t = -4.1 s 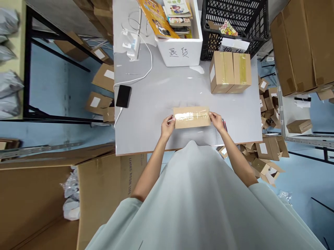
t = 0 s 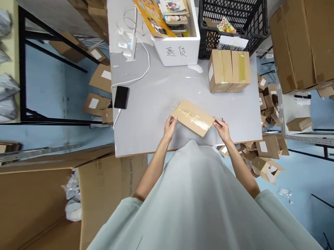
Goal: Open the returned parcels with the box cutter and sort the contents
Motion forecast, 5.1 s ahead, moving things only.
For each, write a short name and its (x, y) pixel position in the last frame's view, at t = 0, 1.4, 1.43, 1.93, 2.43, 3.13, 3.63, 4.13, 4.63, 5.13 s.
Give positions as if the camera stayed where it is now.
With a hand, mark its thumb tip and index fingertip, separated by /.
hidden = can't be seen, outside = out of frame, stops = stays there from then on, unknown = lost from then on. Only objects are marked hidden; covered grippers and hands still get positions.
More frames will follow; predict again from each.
small taped cardboard box: (193, 118) (194, 127) (194, 127) (193, 126) (193, 121) stops
red and black box cutter: (223, 121) (223, 121) (223, 121) (223, 121) (223, 121) (223, 121) (221, 125) (162, 118) (112, 126) (92, 130)
left hand: (177, 117)/(177, 115) (181, 128)/(181, 123) (181, 128)/(180, 123) (178, 125)/(177, 120) (174, 117)/(177, 115) (171, 117)/(180, 124) (179, 131)/(177, 120) stops
right hand: (213, 123)/(212, 117) (207, 123)/(205, 121) (206, 122)/(204, 121) (209, 122)/(208, 119) (212, 125)/(213, 124) (214, 119)/(213, 118) (222, 130)/(224, 127) (204, 124)/(202, 114) (191, 128)/(182, 125) (187, 127)/(179, 126)

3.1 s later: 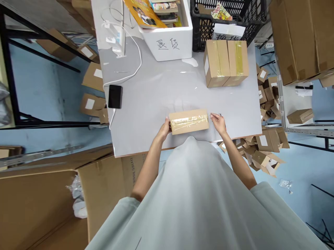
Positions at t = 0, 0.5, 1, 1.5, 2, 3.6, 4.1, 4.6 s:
small taped cardboard box: (189, 122) (189, 121) (187, 121) (188, 120) (188, 120) (189, 120) (197, 117) (184, 122)
red and black box cutter: (220, 115) (222, 121) (198, 114) (182, 123) (178, 124) (223, 121) (223, 122) hidden
left hand: (167, 115)/(177, 121) (176, 128)/(174, 118) (176, 129)/(175, 118) (176, 129)/(175, 118) (176, 129)/(175, 118) (203, 133)/(200, 108) (203, 130)/(201, 102) (181, 140)/(163, 113)
right hand: (211, 115)/(211, 114) (221, 126)/(223, 123) (201, 121)/(199, 111) (188, 125)/(178, 122) (183, 125)/(175, 124) (222, 124)/(223, 118) (220, 124)/(220, 121) unknown

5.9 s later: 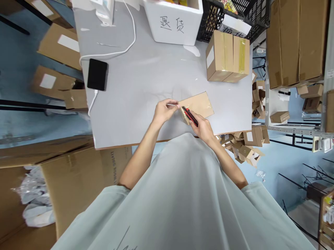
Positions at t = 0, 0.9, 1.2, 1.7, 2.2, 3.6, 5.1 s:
small taped cardboard box: (196, 108) (196, 108) (197, 110) (197, 111) (197, 111) (197, 113) (198, 115)
red and black box cutter: (190, 116) (186, 114) (187, 118) (189, 121) (191, 124) (208, 113) (222, 117)
left hand: (181, 106)/(178, 104) (179, 106)/(180, 107) (178, 109)/(180, 110) (180, 112)/(180, 113) (178, 111)/(178, 111) (185, 119)/(184, 106) (210, 102)/(212, 97)
right hand: (191, 121)/(188, 111) (192, 123)/(185, 111) (192, 126)/(185, 114) (195, 130)/(188, 119) (198, 134)/(190, 123) (206, 116)/(207, 107) (221, 120)/(222, 112)

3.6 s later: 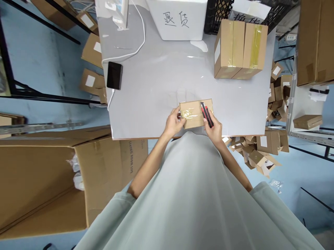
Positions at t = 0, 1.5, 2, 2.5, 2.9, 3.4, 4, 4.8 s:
red and black box cutter: (207, 115) (224, 120) (216, 117) (213, 116) (215, 112) (217, 113) (210, 112) (213, 122)
left hand: (184, 119)/(184, 106) (211, 103)/(214, 97) (205, 103)/(208, 100) (202, 102)/(203, 98) (204, 101)/(206, 98) (202, 105)/(206, 97) (201, 105)/(208, 101) (204, 107)/(212, 105)
right hand: (204, 119)/(207, 108) (221, 124)/(225, 115) (210, 119)/(214, 112) (208, 118)/(211, 111) (208, 115)/(215, 108) (214, 117)/(216, 107) (211, 127)/(209, 112) (213, 135)/(212, 121)

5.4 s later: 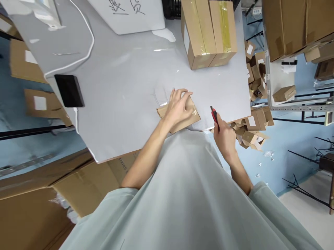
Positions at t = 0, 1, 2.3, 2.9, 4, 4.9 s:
small taped cardboard box: (180, 115) (181, 109) (179, 107) (178, 107) (185, 106) (181, 106)
red and black box cutter: (215, 117) (208, 103) (165, 111) (174, 107) (220, 100) (207, 108)
left hand: (194, 110)/(195, 93) (171, 128)/(153, 103) (164, 120)/(163, 107) (164, 118)/(161, 107) (184, 110)/(180, 91) (194, 103)/(198, 90)
right hand: (217, 125)/(217, 113) (208, 106)/(207, 103) (173, 111)/(169, 110) (180, 106)/(177, 107) (220, 102)/(218, 100) (206, 109)/(205, 109)

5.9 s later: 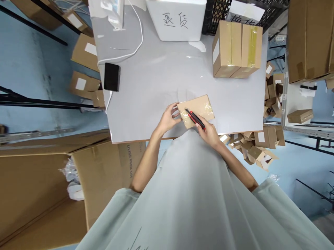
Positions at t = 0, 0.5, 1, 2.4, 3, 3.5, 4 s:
small taped cardboard box: (195, 112) (195, 112) (195, 112) (196, 113) (194, 112) (190, 111) (180, 113)
red and black box cutter: (196, 119) (187, 122) (184, 122) (191, 137) (221, 115) (221, 114) (224, 116)
left hand: (184, 118)/(180, 103) (180, 108)/(180, 104) (180, 109)/(180, 105) (179, 107)/(180, 105) (174, 109)/(174, 105) (183, 114)/(177, 106) (165, 118)/(160, 108)
right hand: (197, 123)/(194, 114) (191, 126)/(187, 116) (190, 127)/(186, 116) (196, 145)/(195, 134) (220, 116)/(220, 116) (220, 118)/(220, 117) (202, 113)/(199, 112)

